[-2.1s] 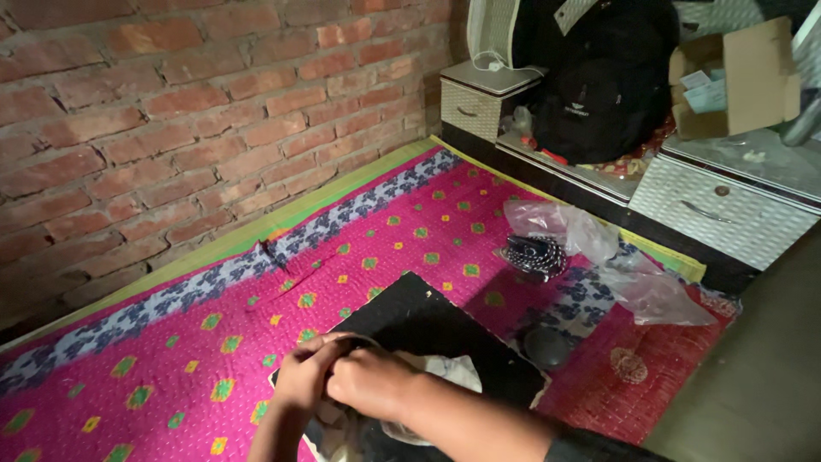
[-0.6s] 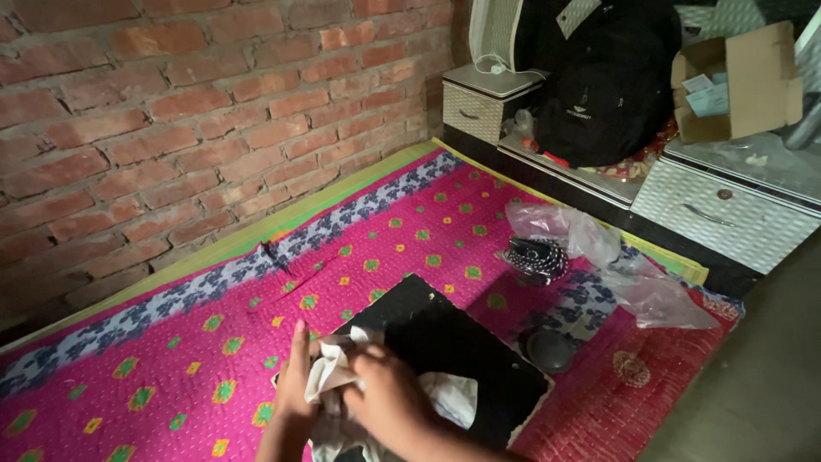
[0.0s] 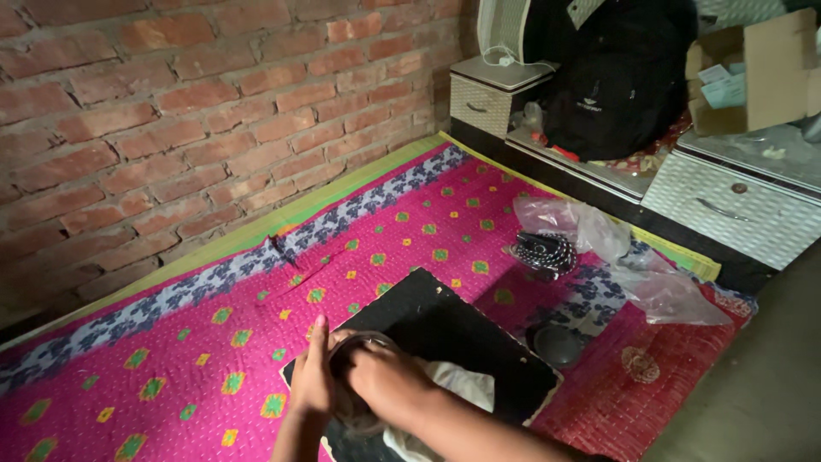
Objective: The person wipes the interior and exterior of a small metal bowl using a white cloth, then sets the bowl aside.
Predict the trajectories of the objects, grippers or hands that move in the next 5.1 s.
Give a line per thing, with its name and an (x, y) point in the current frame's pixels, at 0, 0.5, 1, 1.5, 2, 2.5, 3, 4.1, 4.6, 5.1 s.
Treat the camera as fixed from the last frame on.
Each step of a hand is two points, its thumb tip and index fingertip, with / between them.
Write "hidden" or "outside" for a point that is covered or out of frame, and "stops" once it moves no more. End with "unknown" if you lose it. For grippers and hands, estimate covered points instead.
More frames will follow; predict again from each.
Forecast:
small steel bowl with dark base: (359, 372) (363, 360) (372, 364) (366, 363) (369, 354) (369, 348) (374, 338) (375, 335) (382, 344) (363, 356)
white cloth: (430, 398) (435, 365) (438, 382) (376, 431) (388, 438) (370, 422) (381, 412) (367, 384) (371, 366) (364, 397)
left hand: (317, 323)/(352, 336) (347, 319)/(361, 333) (357, 331)/(364, 332) (342, 328)/(353, 335) (359, 333)/(369, 322) (340, 343)/(351, 328) (349, 326)/(362, 319) (351, 318)/(360, 324) (360, 339)/(371, 322) (344, 355)/(364, 337)
right hand: (357, 382)/(356, 377) (362, 394)/(348, 379) (360, 399)/(362, 366) (344, 415)/(333, 393) (377, 410)/(358, 403) (365, 404)/(347, 385) (372, 392)/(359, 373) (370, 383)/(359, 366) (348, 384)/(341, 368) (387, 408)/(372, 397)

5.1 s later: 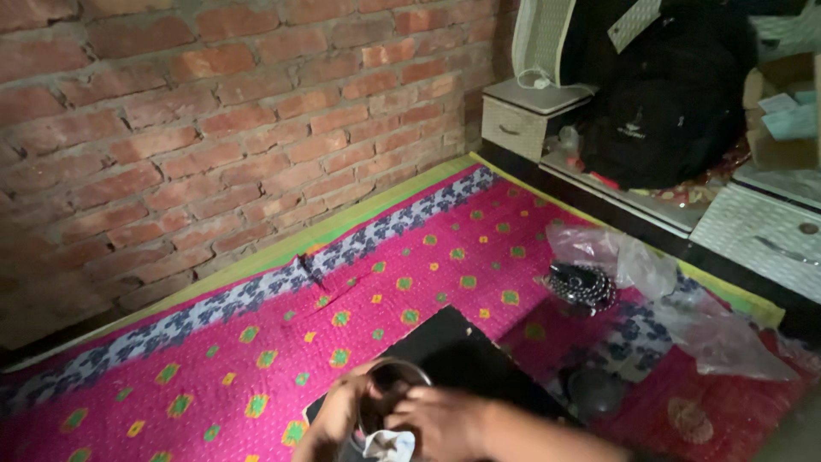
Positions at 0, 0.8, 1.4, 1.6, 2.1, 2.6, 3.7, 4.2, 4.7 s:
small steel bowl with dark base: (387, 395) (392, 389) (404, 385) (405, 388) (389, 384) (397, 382) (397, 382) (389, 394) (396, 397)
white cloth: (387, 445) (384, 450) (394, 444) (393, 440) (412, 447) (385, 433) (430, 451) (447, 340) (451, 364)
left hand: (368, 394)/(389, 374) (364, 378)/(383, 360) (386, 388)/(388, 358) (380, 384)/(390, 365) (367, 373)/(382, 369) (369, 377)/(382, 369) (376, 360)/(394, 355) (370, 354)/(387, 359) (381, 362)/(399, 354)
right hand: (410, 460)/(395, 446) (385, 456)/(368, 429) (395, 441)/(390, 420) (393, 446)/(384, 421) (408, 444)/(391, 419) (382, 441)/(379, 409) (422, 434)/(413, 422) (409, 406)/(412, 398) (406, 408)/(387, 392)

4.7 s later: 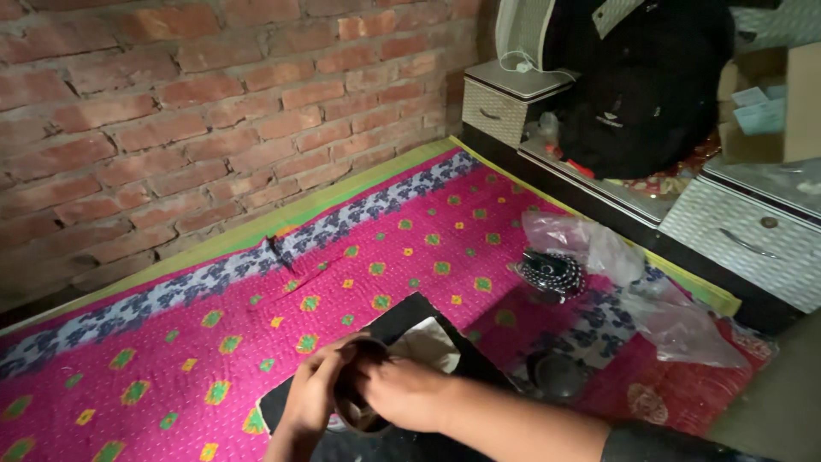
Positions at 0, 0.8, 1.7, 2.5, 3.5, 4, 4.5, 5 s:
small steel bowl with dark base: (359, 385) (320, 367) hidden hidden (338, 396) (331, 405) (325, 420) (340, 412)
white cloth: (417, 352) (285, 398) (352, 377) (339, 343) (410, 410) (408, 396) (362, 363) (349, 381)
left hand: (344, 349)/(365, 341) (274, 382)/(260, 357) (287, 362)/(293, 358) (313, 350)/(328, 370) (296, 356)/(297, 377) (291, 360)/(289, 382) (280, 360)/(304, 380) (290, 361)/(329, 398)
right hand: (368, 397)/(350, 380) (317, 430)/(302, 388) (334, 430)/(318, 388) (325, 417)/(329, 373) (385, 356)/(378, 337) (387, 311)/(408, 335) (335, 452)/(331, 393) (336, 447)/(340, 339)

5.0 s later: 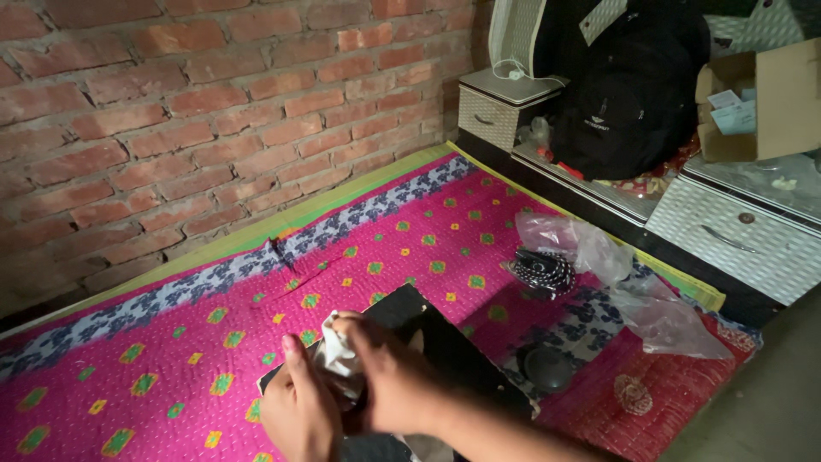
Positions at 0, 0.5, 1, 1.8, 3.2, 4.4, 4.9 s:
small steel bowl with dark base: (336, 389) (350, 358) (344, 393) (368, 374) (370, 366) (367, 373) (350, 386)
white cloth: (344, 359) (413, 395) (366, 342) (412, 400) (417, 402) (395, 368) (370, 344)
left hand: (290, 341)/(327, 378) (273, 342)/(330, 360) (293, 337)/(334, 371) (339, 344)/(351, 372) (308, 333)/(339, 350) (341, 344)/(340, 370) (302, 334)/(329, 380)
right hand: (333, 418)/(336, 321) (365, 394)/(373, 291) (353, 431)/(349, 340) (372, 427)/(394, 322) (374, 391)/(380, 327) (374, 405)/(389, 331) (350, 426)/(361, 326)

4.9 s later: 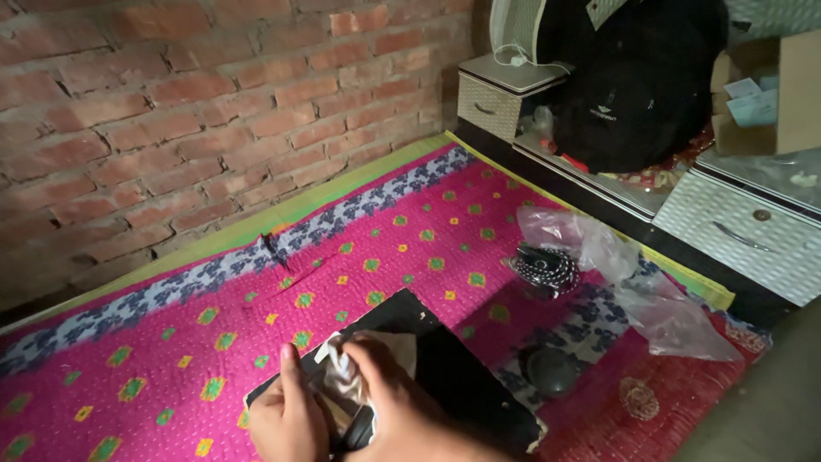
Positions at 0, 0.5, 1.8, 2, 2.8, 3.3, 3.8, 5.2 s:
small steel bowl with dark base: (341, 408) (337, 396) (311, 397) (322, 397) (344, 399) (348, 399) (341, 389) hidden
white cloth: (362, 364) (403, 421) (398, 389) (359, 354) (376, 357) (392, 387) (385, 372) (392, 359)
left hand: (288, 353)/(319, 400) (269, 376)/(281, 364) (261, 397)/(300, 365) (280, 390)/(317, 360) (329, 406)/(322, 400) (379, 427)/(334, 366) (352, 402)/(338, 380) (366, 402)/(333, 370)
right hand: (340, 455)/(352, 345) (369, 396)/(350, 362) (408, 330)/(405, 330) (357, 383)/(349, 368) (355, 422)/(355, 411) (389, 347)/(384, 329) (341, 417)/(344, 415) (340, 407)/(346, 390)

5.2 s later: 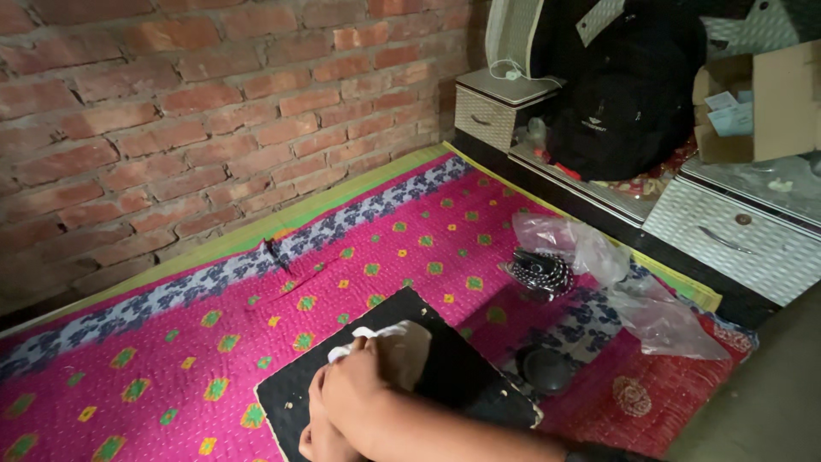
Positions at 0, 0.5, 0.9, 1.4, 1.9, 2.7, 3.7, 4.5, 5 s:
small steel bowl with dark base: hidden (336, 393) (339, 399) (338, 408) (346, 399) (353, 378) (338, 375) (350, 396) (356, 402)
white cloth: (391, 349) (369, 349) (366, 349) (334, 327) (327, 350) (396, 309) (375, 358) (381, 377) (384, 398)
left hand: (366, 392)/(334, 361) (380, 403)/(324, 365) (380, 403)/(329, 362) (380, 402)/(335, 364) (384, 406)/(329, 364) (389, 401)/(325, 364) (373, 406)/(318, 360) (362, 358)/(340, 343) (363, 349)/(329, 333)
right hand: (342, 394)/(347, 379) (345, 362)/(352, 354) (348, 392)/(336, 376) (334, 407)/(321, 404) (342, 379)/(335, 377) (433, 293)/(410, 294) (412, 337)/(405, 324) (387, 363)/(389, 352) (386, 372)/(381, 357)

